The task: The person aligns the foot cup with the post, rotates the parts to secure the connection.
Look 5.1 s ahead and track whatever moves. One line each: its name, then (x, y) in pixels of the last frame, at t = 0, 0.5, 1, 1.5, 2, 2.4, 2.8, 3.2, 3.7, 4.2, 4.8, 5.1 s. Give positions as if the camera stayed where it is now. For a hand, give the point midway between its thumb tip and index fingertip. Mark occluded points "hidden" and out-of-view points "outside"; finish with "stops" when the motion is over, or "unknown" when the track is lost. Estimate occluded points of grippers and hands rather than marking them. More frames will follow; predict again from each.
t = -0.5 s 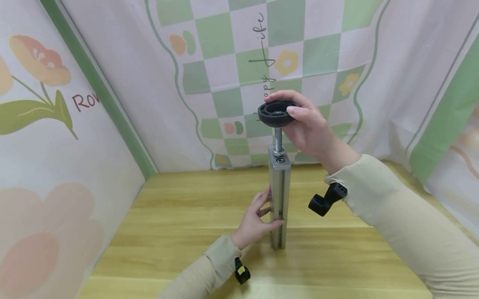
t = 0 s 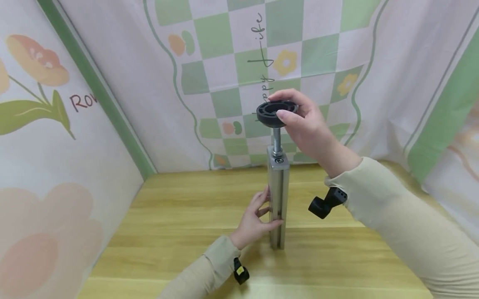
right hand: (284, 107) (282, 110) (280, 110) (288, 95) (290, 98) (290, 106) (290, 106) (290, 109) (288, 113) (283, 115) (290, 97) (290, 96)

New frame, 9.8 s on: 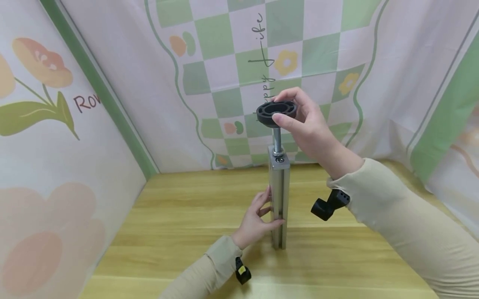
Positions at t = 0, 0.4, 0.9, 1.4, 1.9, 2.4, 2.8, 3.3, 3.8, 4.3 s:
right hand: (286, 110) (281, 111) (288, 104) (286, 99) (289, 102) (285, 106) (285, 110) (281, 111) (290, 101) (289, 97)

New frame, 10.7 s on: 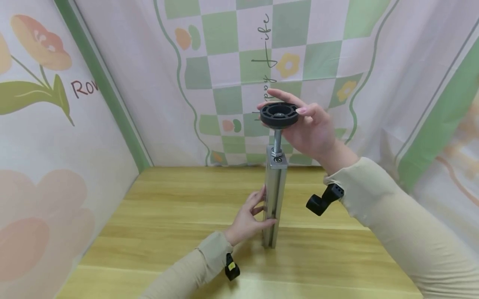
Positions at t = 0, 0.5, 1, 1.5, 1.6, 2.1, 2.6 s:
right hand: (289, 102) (291, 104) (289, 108) (286, 110) (285, 111) (291, 103) (294, 101)

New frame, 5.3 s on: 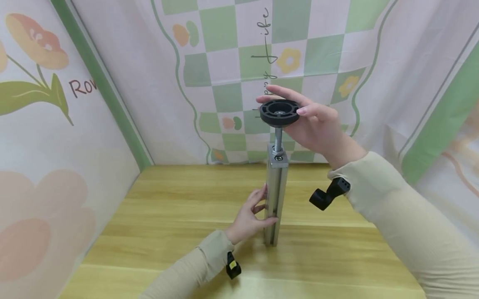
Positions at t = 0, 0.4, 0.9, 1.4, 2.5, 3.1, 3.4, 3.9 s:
right hand: (288, 100) (288, 102) (287, 112) (283, 113) (286, 104) (283, 108) (285, 107) (295, 95)

